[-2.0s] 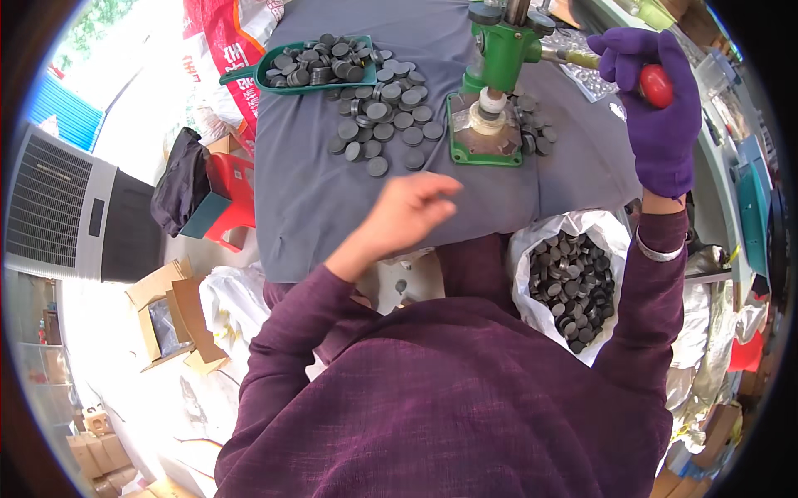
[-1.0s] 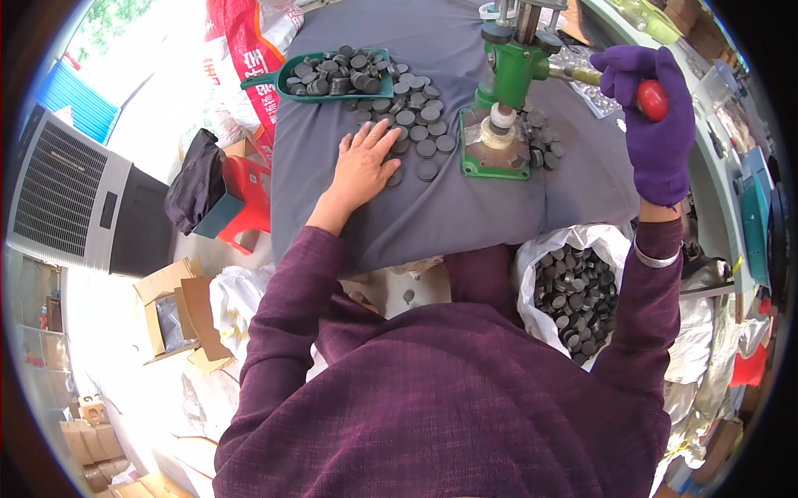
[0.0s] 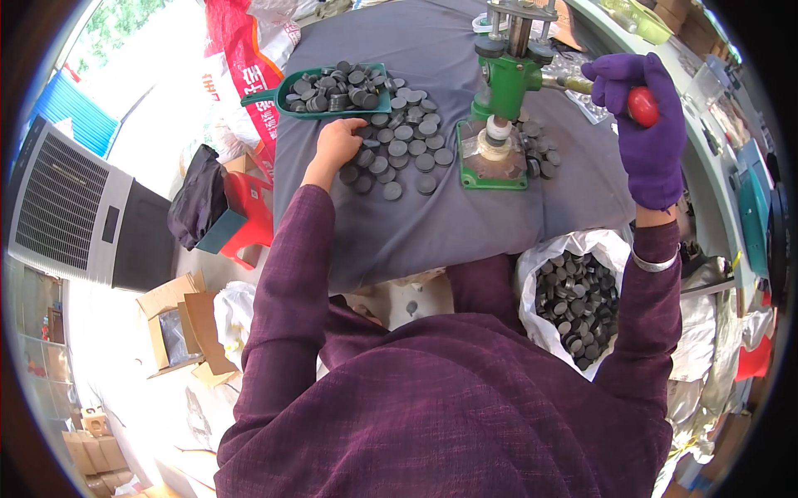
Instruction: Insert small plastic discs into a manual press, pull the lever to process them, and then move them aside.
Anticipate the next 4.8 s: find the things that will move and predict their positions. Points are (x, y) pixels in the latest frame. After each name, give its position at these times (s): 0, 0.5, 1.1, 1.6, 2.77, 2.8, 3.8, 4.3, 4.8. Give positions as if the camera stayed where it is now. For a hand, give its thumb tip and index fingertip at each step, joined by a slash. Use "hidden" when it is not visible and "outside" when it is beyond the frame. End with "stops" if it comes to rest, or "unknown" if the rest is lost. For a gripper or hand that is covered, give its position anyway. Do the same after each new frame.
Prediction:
press lever with red knob: (641, 106) (641, 105) (644, 108) (644, 107) (619, 105) (620, 105) (642, 106) stops
left hand: (359, 138)/(363, 124) (358, 136)/(354, 116) (349, 124)/(350, 110) (355, 126)/(347, 115) (359, 123)/(360, 114) (360, 123)/(361, 114) (366, 140)/(361, 130) (328, 146)/(331, 140) (334, 173)/(345, 158)
right hand: (651, 65)/(601, 67) (654, 65)/(602, 68) (655, 68)/(608, 70) (656, 66)/(601, 69) (632, 61)/(591, 73) (633, 62)/(593, 73) (657, 67)/(603, 66) stops

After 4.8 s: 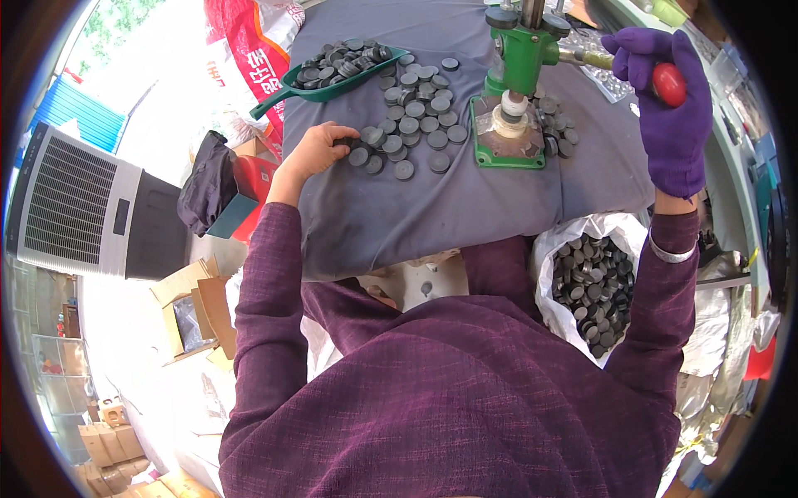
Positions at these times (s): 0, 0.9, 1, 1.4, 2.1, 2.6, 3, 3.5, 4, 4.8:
small bunch of dark plastic discs: (342, 143) (343, 153) (355, 156) (348, 151) (348, 152) (548, 255) hidden hidden hidden hidden
left hand: (344, 152)/(356, 136) (349, 165)/(353, 142) (354, 165)/(359, 142) (355, 163)/(353, 139) (351, 163)/(344, 141) (548, 271)/(556, 250) (567, 288)/(592, 240) (383, 140)/(379, 121) (428, 105)/(420, 79) (415, 164)/(415, 138)
right hand: (677, 44)/(623, 39) (654, 48)/(625, 38) (656, 49)/(625, 39) (708, 55)/(651, 46) (691, 44)/(638, 44) (696, 51)/(642, 41) (673, 42)/(620, 28) (672, 45)/(620, 35) (688, 46)/(629, 45) (682, 43)/(626, 39)

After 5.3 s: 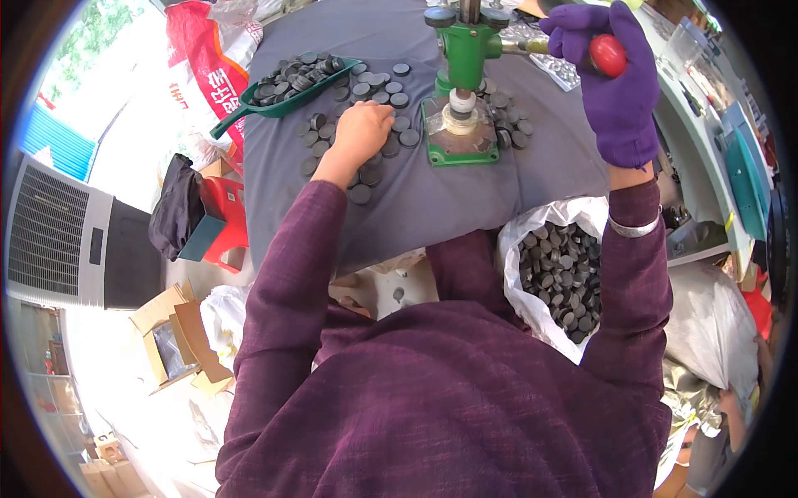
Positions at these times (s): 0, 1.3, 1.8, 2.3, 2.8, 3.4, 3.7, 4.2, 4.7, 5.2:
press lever with red knob: (607, 54) (597, 64) (598, 62) (602, 62) (603, 59) (604, 37) (605, 38) (606, 39) (608, 27) (559, 134)
stack of dark plastic discs: hidden (409, 119) (402, 127) (394, 134) (399, 121) (398, 123) (398, 123) (398, 123) (398, 123) hidden
dark gray plastic disc: hidden hidden hidden hidden hidden (440, 114) (452, 115) (454, 114) (459, 112) hidden
left hand: (387, 121)/(389, 111) (408, 119)/(405, 113) (403, 141)/(412, 119) (401, 152)/(405, 128) (393, 133)/(398, 111) (454, 130)/(433, 83) (466, 127)/(439, 77) (461, 127)/(433, 83) (470, 122)/(441, 81) (395, 126)/(393, 109)
right hand: (639, 13)/(581, 17) (624, 6)/(572, 16) outside/(568, 13) (630, 16)/(574, 19) (629, 15)/(571, 16) outside/(567, 11) outside/(558, 7) (624, 2)/(562, 7) outside (566, 143)/(552, 131)

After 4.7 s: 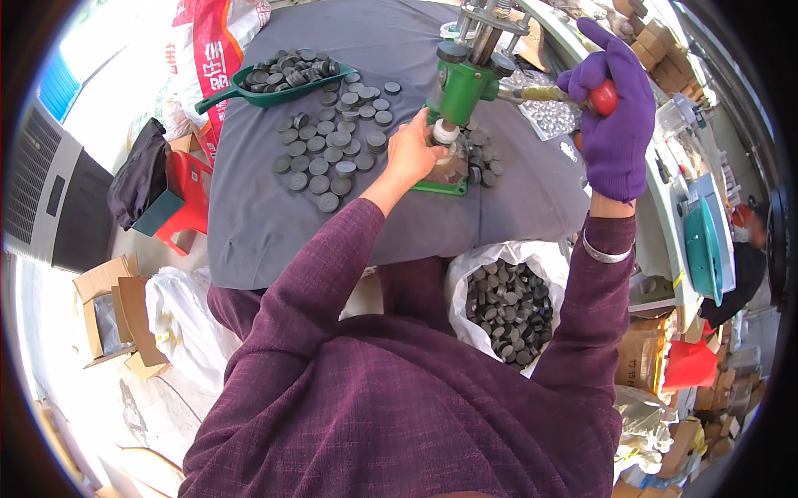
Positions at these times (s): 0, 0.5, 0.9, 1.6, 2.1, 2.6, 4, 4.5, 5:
press lever with red knob: (602, 97) (530, 182) (593, 118) (584, 146) (563, 170) (595, 87) (590, 113) (550, 186) (565, 158)
dark gray plastic disc: (377, 138) (377, 133) (394, 130) (433, 142) hidden hidden hidden hidden hidden
dark gray plastic disc: hidden hidden hidden (375, 145) (377, 136) (433, 142) (427, 139) (427, 139) hidden
left hand: (443, 152)/(425, 108) (371, 142)/(372, 125) (397, 142)/(392, 111) (441, 152)/(420, 110) (375, 150)/(374, 145) (434, 153)/(424, 110) (430, 151)/(416, 102) (437, 149)/(410, 101) (310, 119)/(303, 109)
right hand: (601, 58)/(582, 31) (534, 190)/(524, 177) (606, 64)/(568, 60) (587, 104)/(559, 93) (567, 128)/(547, 121) (602, 36)/(563, 36) (599, 68)/(562, 63) (543, 158)/(525, 157) (566, 115)/(540, 118)

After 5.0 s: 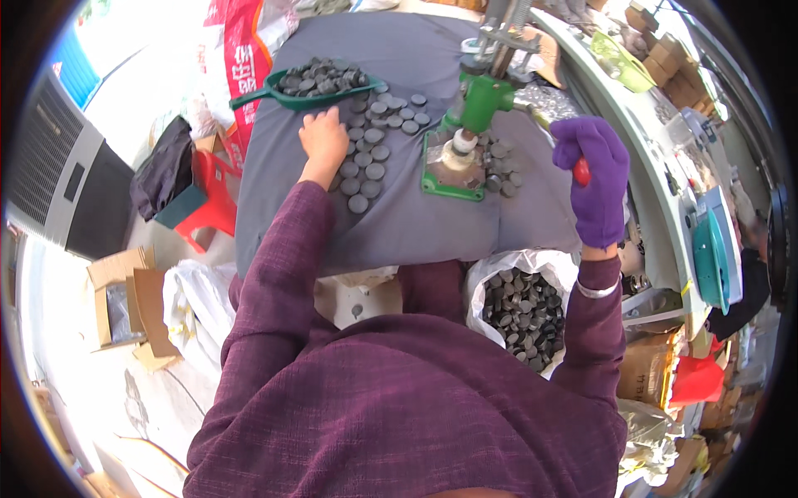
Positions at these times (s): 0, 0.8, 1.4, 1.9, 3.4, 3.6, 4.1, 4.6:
press lever with red knob: (580, 168) (594, 149) (595, 152) (541, 148) (608, 103) stops
dark gray plastic disc: hidden hidden hidden hidden (364, 176) (366, 173) (385, 166) (451, 150)
left hand: (341, 126)/(334, 116) (447, 142)/(441, 113) (455, 159)/(442, 121) (435, 130)/(437, 112) (365, 202)/(350, 196) (370, 189)/(359, 177) (392, 178)/(380, 158) (459, 162)/(447, 141)
right hand: (581, 130)/(558, 132) (600, 108)/(570, 110) (595, 118)/(574, 115) (533, 194)/(528, 191) (619, 59)/(585, 64) (620, 58)/(588, 66) (619, 59)/(590, 59) (627, 61)/(589, 61)

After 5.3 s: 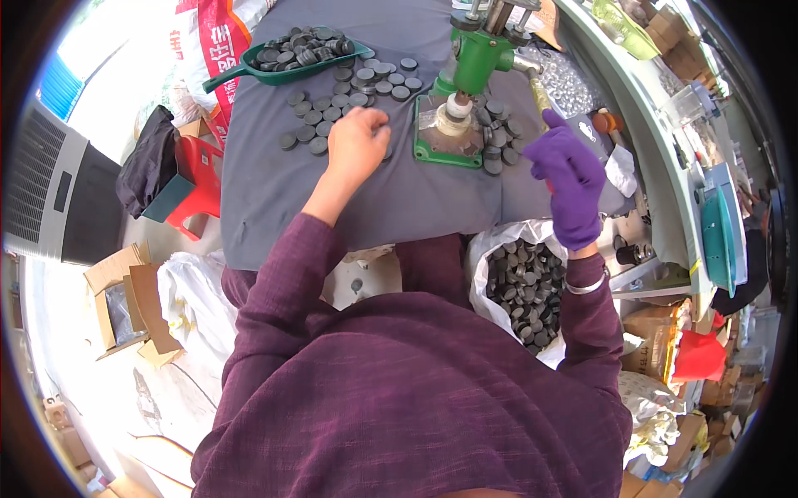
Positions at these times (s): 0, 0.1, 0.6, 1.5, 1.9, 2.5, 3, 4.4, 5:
press lever with red knob: (550, 181) (580, 154) (622, 47) (547, 115) (618, 78) (610, 107) (574, 167) (598, 107) (597, 110)
dark gray plastic disc: (385, 152) (382, 150) (422, 123) hidden hidden hidden hidden hidden hidden
dark gray plastic disc: hidden hidden hidden hidden (395, 135) (446, 115) hidden hidden hidden
dark gray plastic disc: hidden hidden hidden hidden hidden (378, 118) (384, 119) (441, 114) hidden
left hand: (390, 135)/(384, 119) (389, 152)/(382, 135) (427, 138)/(416, 102) (386, 144)/(388, 129) (398, 147)/(393, 114) (455, 123)/(433, 78) (385, 136)/(385, 130) (453, 124)/(426, 78) (374, 143)/(374, 137)
right hand: (553, 147)/(537, 147) (585, 117)/(559, 113) (635, 0)/outside (543, 155)/(532, 151) (624, 38)/(593, 26) (602, 78)/(576, 75) (568, 127)/(552, 123) (602, 74)/(572, 83) (597, 73)/(570, 62)

